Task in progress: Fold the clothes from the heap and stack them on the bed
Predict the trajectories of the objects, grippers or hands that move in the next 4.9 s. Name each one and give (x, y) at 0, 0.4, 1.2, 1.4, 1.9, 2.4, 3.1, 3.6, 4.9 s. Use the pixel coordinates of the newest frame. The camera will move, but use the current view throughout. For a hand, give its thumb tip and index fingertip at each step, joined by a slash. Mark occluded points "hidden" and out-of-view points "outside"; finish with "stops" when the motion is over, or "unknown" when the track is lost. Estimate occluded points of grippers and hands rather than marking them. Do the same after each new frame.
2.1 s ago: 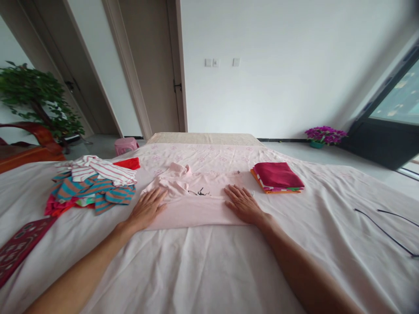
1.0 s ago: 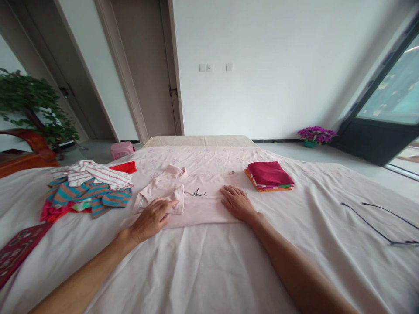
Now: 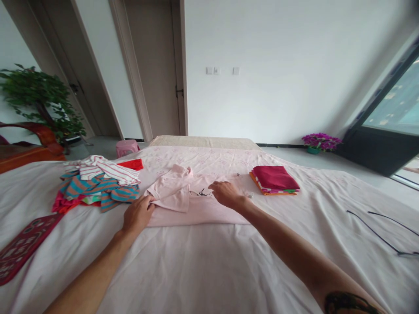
left hand: (151, 204)/(154, 201) (151, 203)/(154, 201) (149, 203)/(152, 201) (148, 203)/(153, 201) (146, 204)/(151, 206) (155, 202)/(149, 204) (154, 202)/(150, 203) (152, 201)/(150, 202) (155, 222)/(163, 219)
right hand: (215, 191)/(209, 190) (193, 188)/(184, 183) (191, 200)/(185, 198) (186, 202)/(186, 204) (188, 202)/(187, 201) (211, 191)/(212, 193) (215, 199)/(219, 198) (215, 192)/(216, 191) (246, 195)/(250, 192)

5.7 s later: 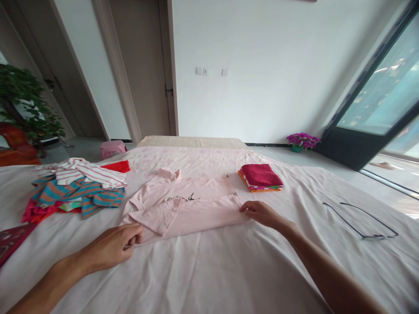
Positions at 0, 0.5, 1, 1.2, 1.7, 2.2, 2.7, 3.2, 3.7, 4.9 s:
left hand: (128, 241)/(136, 242) (171, 227)/(178, 207) (170, 213)/(177, 201) (182, 222)/(188, 204) (155, 185)/(157, 178) (155, 186)/(153, 183) (150, 203)/(153, 201) (149, 206)/(152, 200) (146, 203)/(149, 196) (144, 205)/(148, 193)
right hand: (247, 211)/(242, 211) (203, 212)/(200, 197) (213, 205)/(212, 191) (213, 205)/(212, 191) (214, 204)/(212, 192) (215, 203)/(211, 191) (215, 203)/(212, 192) (222, 183)/(211, 176) (222, 182)/(215, 180) (178, 189)/(178, 177)

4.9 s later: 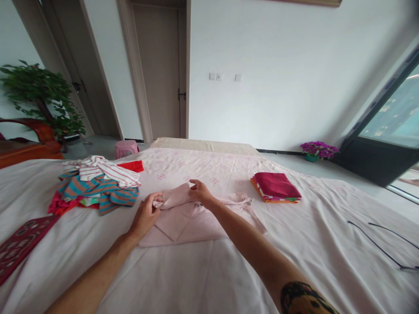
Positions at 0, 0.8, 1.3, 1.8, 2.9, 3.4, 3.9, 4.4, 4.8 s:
left hand: (157, 208)/(161, 195) (153, 209)/(158, 202) (156, 204)/(158, 199) (154, 204)/(157, 200) (153, 206)/(160, 202) (152, 210)/(158, 206) (153, 208)/(157, 204) stops
right hand: (190, 194)/(190, 182) (196, 201)/(190, 198) (192, 209)/(188, 201) (198, 213)/(190, 209) (210, 207)/(205, 205) (208, 199)/(206, 200) stops

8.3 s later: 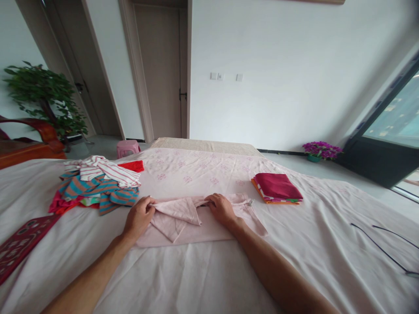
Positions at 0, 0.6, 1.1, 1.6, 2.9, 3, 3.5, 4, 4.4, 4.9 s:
light pink T-shirt: (200, 220) (200, 220) (199, 220) (194, 218) (192, 215) (192, 215) (192, 214) (196, 220) stops
left hand: (151, 207)/(155, 205) (151, 206)/(155, 204) (152, 203)/(155, 198) (150, 192)/(152, 189) unknown
right hand: (211, 203)/(205, 202) (212, 201)/(206, 200) (212, 201)/(207, 198) (212, 190)/(209, 188) (209, 183)/(208, 184) (209, 183)/(209, 184) (215, 187)/(213, 187) (238, 204)/(230, 194) (248, 198)/(242, 193) (252, 202)/(253, 194)

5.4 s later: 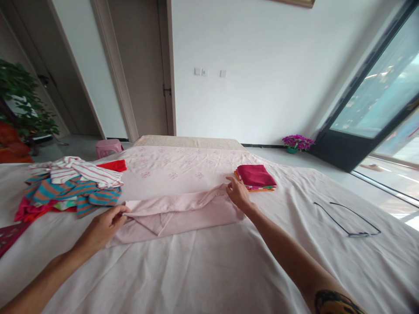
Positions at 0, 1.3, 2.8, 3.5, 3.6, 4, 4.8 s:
light pink T-shirt: (181, 213) (178, 209) (182, 213) (181, 213) (182, 213) (182, 213) (191, 208)
left hand: (127, 217)/(128, 213) (122, 209)/(121, 205) (152, 216)/(153, 201) (125, 213)/(119, 204) unknown
right hand: (230, 188)/(228, 178) (235, 189)/(230, 177) (209, 208)/(205, 195) (213, 206)/(211, 194) (213, 206)/(211, 194) (213, 206)/(210, 194) (159, 223)/(153, 208)

